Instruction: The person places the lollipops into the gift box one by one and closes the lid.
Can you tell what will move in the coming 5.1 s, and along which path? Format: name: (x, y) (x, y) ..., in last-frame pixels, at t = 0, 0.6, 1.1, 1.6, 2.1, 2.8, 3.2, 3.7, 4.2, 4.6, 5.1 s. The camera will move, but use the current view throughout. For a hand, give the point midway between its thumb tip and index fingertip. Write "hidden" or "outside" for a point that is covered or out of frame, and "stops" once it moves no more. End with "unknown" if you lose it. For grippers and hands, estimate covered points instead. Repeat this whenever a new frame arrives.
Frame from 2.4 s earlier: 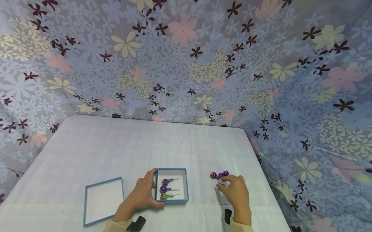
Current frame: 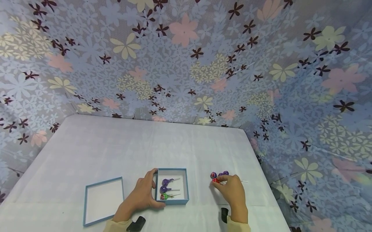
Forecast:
red lollipop: (216, 180) (200, 173) (193, 171) (185, 171) (178, 173) (169, 175) stops
right hand: (219, 181) (204, 174) (196, 171) (188, 170) (181, 173) (173, 174) stops

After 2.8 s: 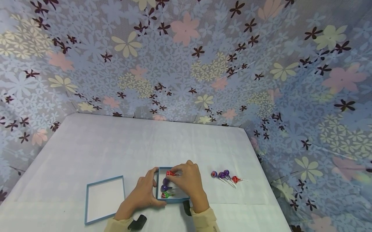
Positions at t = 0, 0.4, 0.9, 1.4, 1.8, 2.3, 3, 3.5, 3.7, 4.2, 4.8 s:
right hand: (174, 173) (172, 174) (172, 174) (173, 173) (173, 173) (173, 173) (174, 173) (178, 169) (182, 168) (199, 164) (217, 168)

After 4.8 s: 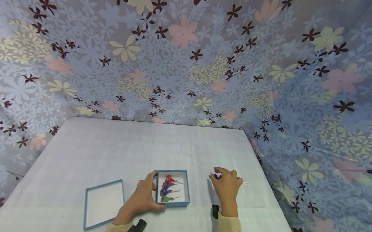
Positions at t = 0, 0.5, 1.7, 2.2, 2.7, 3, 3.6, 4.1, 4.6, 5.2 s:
purple lollipop: (214, 176) (214, 176) (211, 175) (202, 172) (196, 169) (192, 168) (181, 171) (166, 178) (162, 186) (162, 190)
right hand: (216, 171) (219, 174) (214, 174) (206, 171) (200, 168) (195, 167) (184, 170) (171, 176) (166, 186) (167, 190)

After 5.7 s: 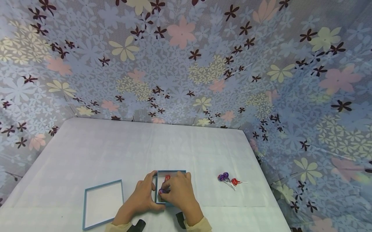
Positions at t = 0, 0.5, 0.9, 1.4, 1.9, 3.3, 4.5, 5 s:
right hand: (165, 191) (165, 193) (165, 194) (165, 194) (165, 194) (205, 169) (223, 173) (225, 174)

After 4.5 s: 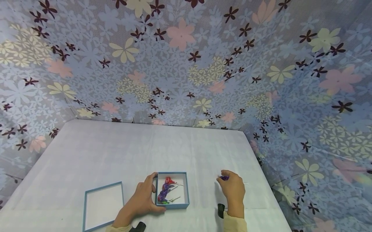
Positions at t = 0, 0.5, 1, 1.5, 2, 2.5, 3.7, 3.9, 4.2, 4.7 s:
purple lollipop: (222, 178) (222, 179) (222, 178) (223, 178) (222, 178) (221, 177) (195, 170) (192, 170) (187, 171) (183, 175)
right hand: (224, 174) (226, 176) (227, 176) (228, 177) (226, 178) (225, 177) (199, 170) (196, 170) (191, 172) (186, 175)

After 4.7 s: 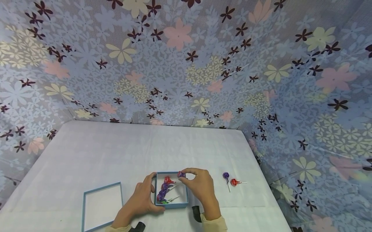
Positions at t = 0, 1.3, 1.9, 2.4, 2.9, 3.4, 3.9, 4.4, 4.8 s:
purple lollipop: (181, 175) (165, 192) (166, 195) stops
right hand: (184, 174) (172, 191) (173, 195) (173, 196) (173, 196) (174, 192) (194, 178) (222, 168) (229, 171)

